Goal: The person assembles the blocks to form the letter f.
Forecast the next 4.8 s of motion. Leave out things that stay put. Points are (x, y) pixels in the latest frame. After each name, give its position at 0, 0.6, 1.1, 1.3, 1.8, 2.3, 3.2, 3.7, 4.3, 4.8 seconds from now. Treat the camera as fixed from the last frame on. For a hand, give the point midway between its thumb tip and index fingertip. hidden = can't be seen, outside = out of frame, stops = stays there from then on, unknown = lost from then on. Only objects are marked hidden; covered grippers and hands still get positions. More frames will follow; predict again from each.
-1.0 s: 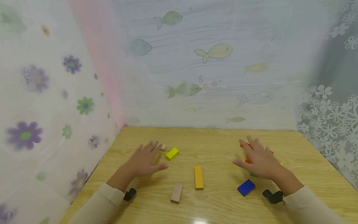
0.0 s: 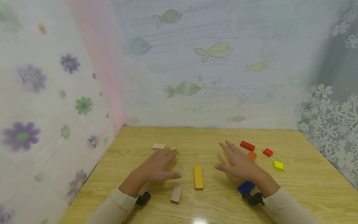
tan wooden block: (176, 194) (176, 194) (176, 194) (176, 194) (177, 193) (177, 193) (177, 193) (177, 193) (184, 194) (190, 195)
left hand: (178, 162) (180, 174) (176, 185) (175, 189) (172, 193) (172, 193) (172, 194) (173, 194) (179, 195) (185, 196)
right hand: (215, 153) (206, 159) (204, 165) (203, 168) (203, 170) (201, 172) (198, 176) stops

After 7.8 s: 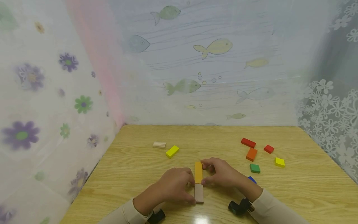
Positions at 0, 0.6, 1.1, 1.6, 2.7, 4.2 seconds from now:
left hand: (194, 196) (194, 196) (193, 194) (186, 178) (170, 154) (172, 151)

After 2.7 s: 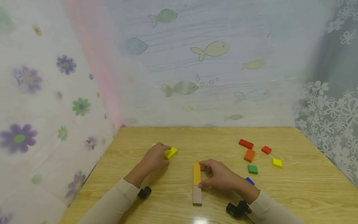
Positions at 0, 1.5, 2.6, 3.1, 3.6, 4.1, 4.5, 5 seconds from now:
yellow rectangular block: (171, 152) (173, 152) (184, 151) (189, 152) (193, 153) (196, 155) stops
left hand: (169, 155) (171, 152) (181, 151) (187, 152) (190, 155) (192, 157) stops

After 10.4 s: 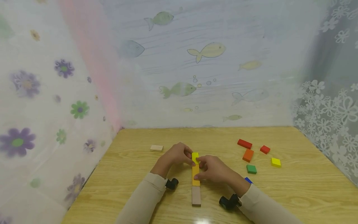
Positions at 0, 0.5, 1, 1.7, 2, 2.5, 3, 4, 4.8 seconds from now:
left hand: (193, 159) (193, 159) (187, 155) (168, 146) (161, 143) (155, 143) (156, 146) (155, 148) (160, 146)

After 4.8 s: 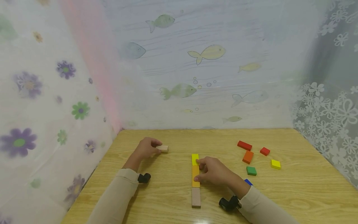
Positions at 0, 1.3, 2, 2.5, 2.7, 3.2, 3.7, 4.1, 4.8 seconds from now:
pale striped wooden block: (162, 149) (176, 152) (181, 155) (184, 157) stops
left hand: (160, 147) (174, 151) (179, 155) (182, 157) stops

